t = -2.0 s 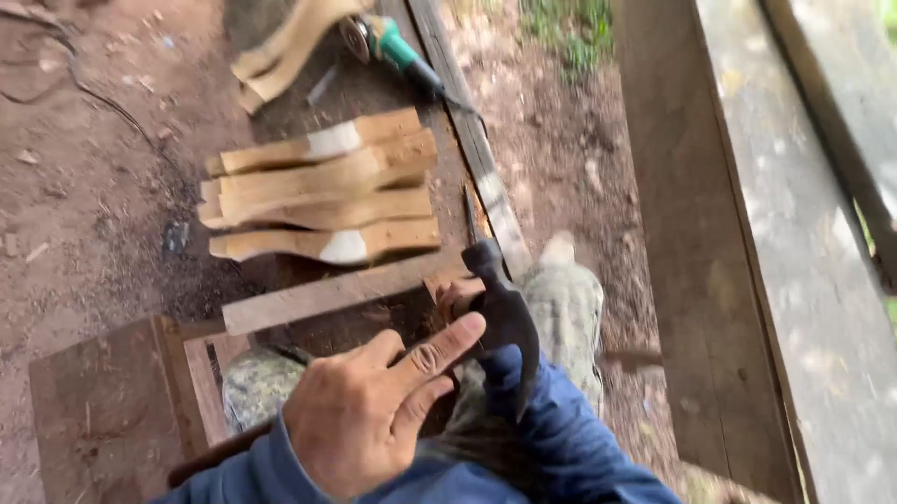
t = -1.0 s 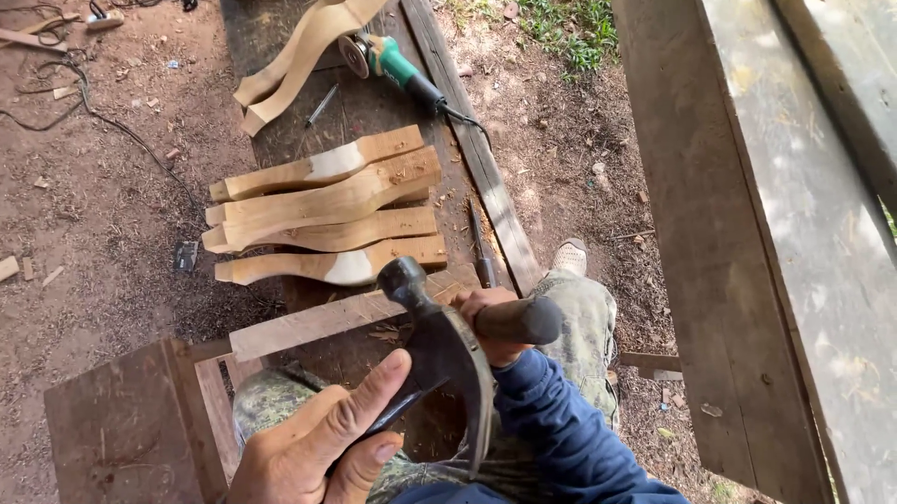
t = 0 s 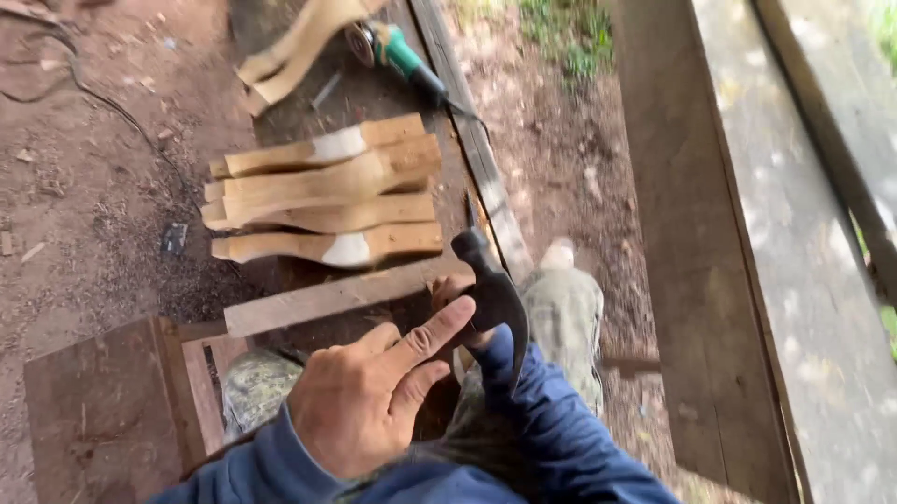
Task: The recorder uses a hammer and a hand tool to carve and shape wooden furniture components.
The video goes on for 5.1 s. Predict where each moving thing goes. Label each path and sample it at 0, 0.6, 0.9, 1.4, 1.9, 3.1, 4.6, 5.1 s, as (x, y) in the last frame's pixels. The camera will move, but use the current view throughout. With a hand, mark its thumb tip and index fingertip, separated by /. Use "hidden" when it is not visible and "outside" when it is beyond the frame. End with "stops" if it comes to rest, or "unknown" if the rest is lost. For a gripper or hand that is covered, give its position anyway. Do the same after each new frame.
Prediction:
claw hammer: hidden (452, 332) (444, 319) (421, 312) (450, 301) hidden (477, 233) hidden
wide chisel with red band: (482, 294) (498, 291) (505, 285) (504, 289) (488, 307) (488, 319) (536, 324) (490, 309)
left hand: (450, 382)/(464, 309) (403, 399)/(402, 325) (408, 400)/(413, 323) (411, 401)/(409, 329) (452, 413)/(468, 323) (465, 416)/(498, 326) (431, 399)/(445, 321) (490, 413)/(515, 328)
right hand: (458, 306)/(463, 266) (499, 320)/(468, 312) (541, 314)/(479, 308) (542, 320)/(478, 303) (533, 320)/(474, 305) (502, 345)/(468, 339) (483, 315)/(468, 323) (481, 306)/(471, 317)

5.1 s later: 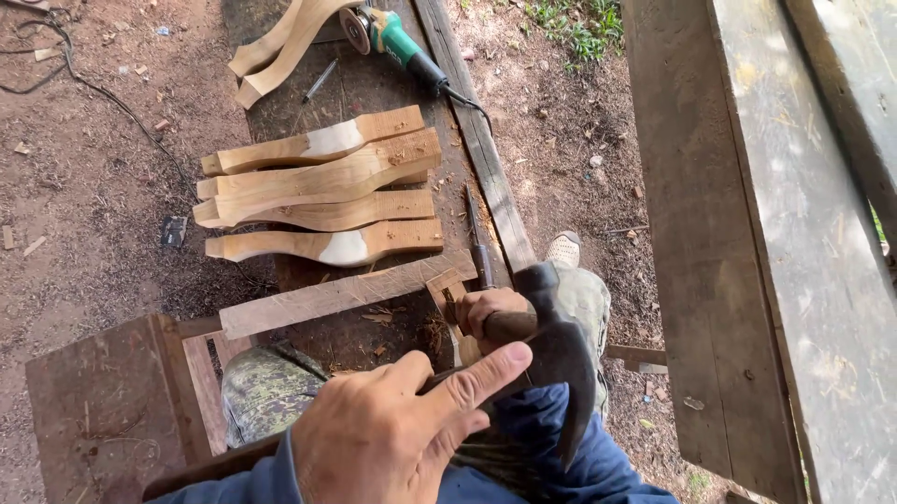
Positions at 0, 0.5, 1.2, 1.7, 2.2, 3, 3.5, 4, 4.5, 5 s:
claw hammer: (530, 375) (548, 385) (418, 356) (537, 343) (398, 378) (374, 398) (388, 450) stops
wide chisel with red band: (493, 323) (489, 325) (521, 327) (470, 322) (478, 346) (541, 308) (564, 326) (477, 354) (410, 339) (416, 295)
left hand: (494, 444)/(520, 357) (476, 439)/(501, 360) (369, 409)/(361, 346) (467, 424)/(479, 356) (374, 428)/(363, 372) (361, 427)/(342, 395) (474, 380)/(461, 331) (402, 428)/(378, 385) (402, 419)/(387, 398) (374, 337)/(398, 236)
right hand: (484, 321)/(474, 332) (490, 334)/(469, 329) (531, 331)/(493, 336) (443, 331)/(453, 315) (466, 351)/(461, 334) (497, 337)/(526, 288) (515, 307)/(539, 290) (460, 403)/(451, 346) (376, 371)/(379, 326) (400, 328)/(389, 299)

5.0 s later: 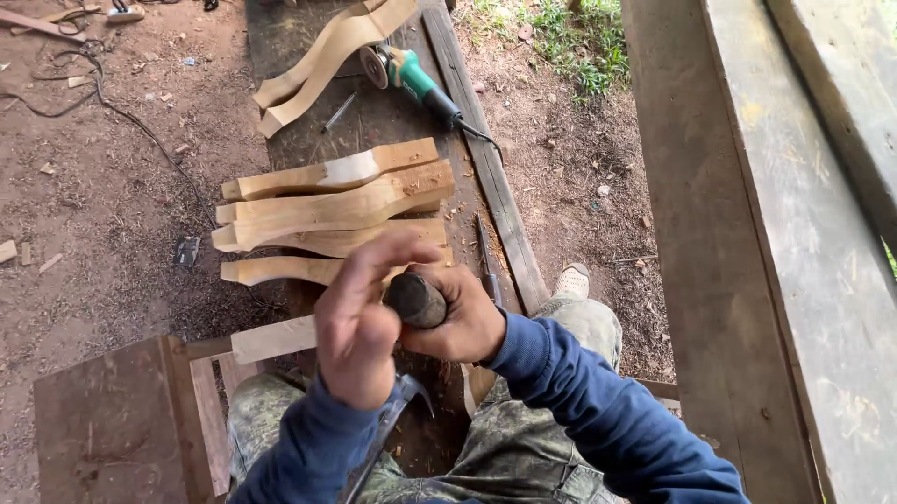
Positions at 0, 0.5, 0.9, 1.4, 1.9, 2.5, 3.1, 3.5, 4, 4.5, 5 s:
wide chisel with red band: (416, 300) (427, 298) (447, 302) (449, 304) (440, 304) (439, 294) (441, 292) (445, 303) (459, 308) (483, 354) (506, 382)
left hand: (368, 330)/(398, 239) (418, 252)/(436, 281) (446, 259)/(458, 281) (433, 255)/(452, 297) (418, 247)/(446, 288) (420, 234)/(446, 275) (419, 226)/(447, 269) (429, 239)/(455, 281) (447, 255)/(467, 292) (495, 332)/(509, 353) (521, 372)/(522, 350)
right hand: (400, 331)/(390, 302) (403, 330)/(392, 283) (427, 324)/(418, 294) (424, 330)/(414, 291) (415, 335)/(409, 289) (418, 329)/(412, 291) (418, 331)/(407, 296) (424, 336)/(417, 299) (434, 343)/(421, 295) (476, 361)/(471, 338) (466, 365)/(478, 349)

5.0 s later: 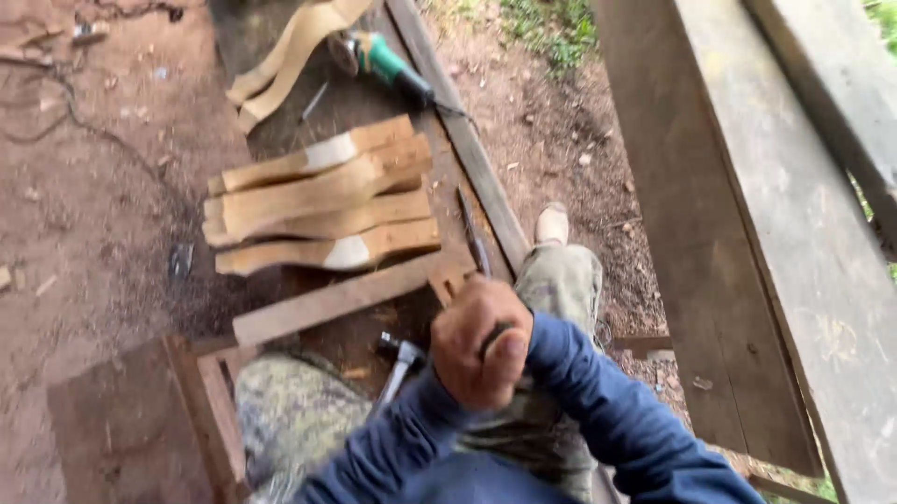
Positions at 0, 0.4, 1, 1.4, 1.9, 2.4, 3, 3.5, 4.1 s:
claw hammer: (391, 386) (401, 377) (492, 390) (484, 351) (354, 412) (383, 407) stops
wide chisel with red band: (491, 336) (485, 322) (492, 312) (501, 290) (518, 253) (485, 282) (407, 279) (399, 239) (397, 235)
narrow chisel with round wooden handle: (472, 235) (472, 235) (472, 235) (472, 235) (472, 235) (472, 235) (472, 235) (475, 234) (494, 231)
left hand: (499, 317)/(501, 301) (401, 383)/(395, 341) (467, 400)/(482, 338) (464, 388)/(473, 332) (360, 424)/(346, 390) (388, 417)/(376, 384) (404, 382)/(400, 361) (383, 311)/(362, 301) (368, 350)/(337, 341)
right hand: (454, 328)/(464, 313) (453, 339)/(466, 329) (463, 328)/(456, 317) (459, 326)/(451, 312) (469, 279)/(486, 276) (459, 304)/(475, 299) (397, 350)/(392, 343) (488, 261)/(492, 242) (507, 251)/(487, 226)

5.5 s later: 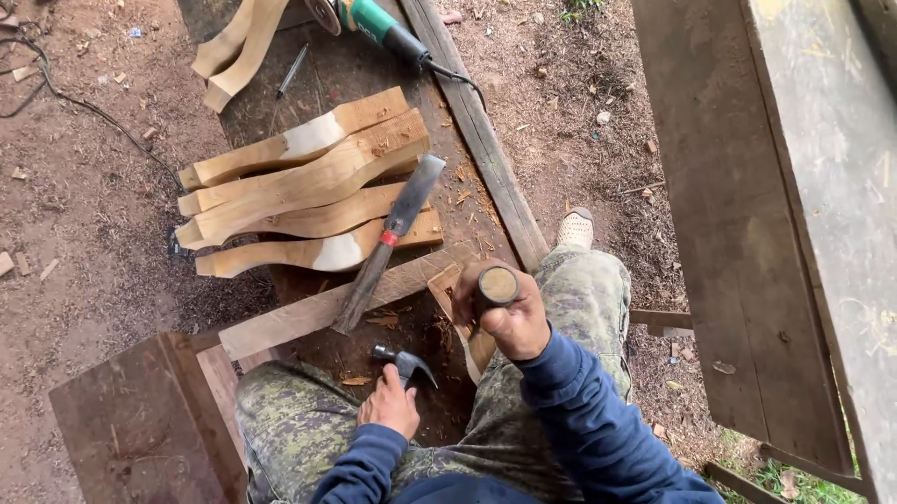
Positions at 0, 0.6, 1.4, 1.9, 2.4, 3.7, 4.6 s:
claw hammer: (398, 381) (401, 378) (369, 410) (412, 410) (420, 393) (417, 383) (425, 391)
narrow chisel with round wooden handle: (491, 294) (480, 307) (463, 338) hidden hidden (438, 301) (489, 284)
left hand: (412, 390)/(391, 374) (416, 385)/(395, 373) (381, 398)/(357, 341) (464, 423)/(455, 354) (450, 411)/(449, 336) (430, 408)/(421, 361) (435, 412)/(427, 362)
right hand: (494, 322)/(470, 288) (473, 337)/(471, 317) (437, 337)/(457, 331) (466, 382)/(459, 350) (467, 359)/(464, 333) (415, 296)/(435, 289) (508, 287)/(513, 268)

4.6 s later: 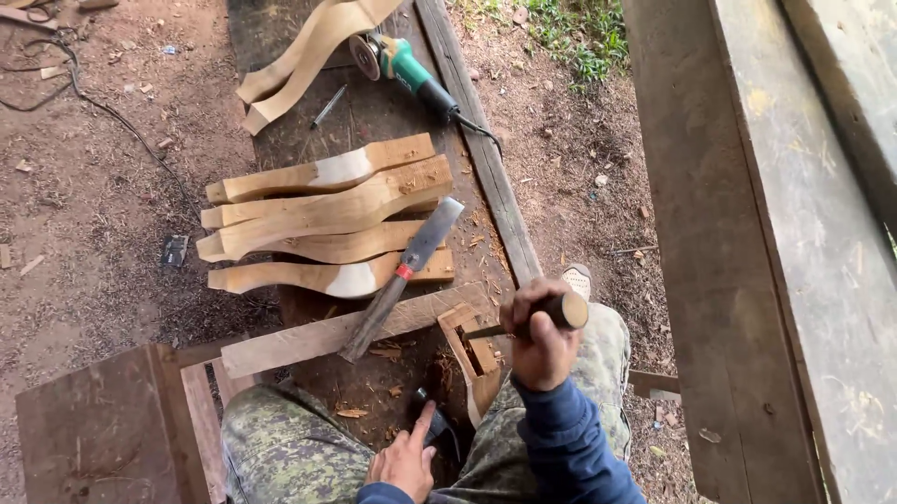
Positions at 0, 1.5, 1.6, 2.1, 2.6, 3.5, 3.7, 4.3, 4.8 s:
claw hammer: (425, 427) (428, 426) (429, 428) (464, 402) (454, 386) (409, 425) (406, 417) (401, 414) (375, 419)
narrow chisel with round wooden handle: (526, 321) (506, 331) (509, 335) (474, 329) (459, 302) (432, 257) (484, 334) (489, 346) hidden
left hand: (430, 450)/(426, 397) (430, 450)/(427, 399) (427, 452)/(424, 402) (447, 421)/(453, 351) (445, 415)/(463, 348) (405, 445)/(402, 404) (406, 441)/(398, 399) (407, 436)/(394, 389) (521, 390)/(502, 354)
right hand: (531, 326)/(535, 310) (498, 323)/(509, 318) (486, 327)/(497, 325) (456, 339)/(465, 329) (440, 331)/(449, 331) (405, 263)/(424, 268) (439, 337)/(457, 331) (451, 367)/(468, 365) (428, 387)/(432, 390)

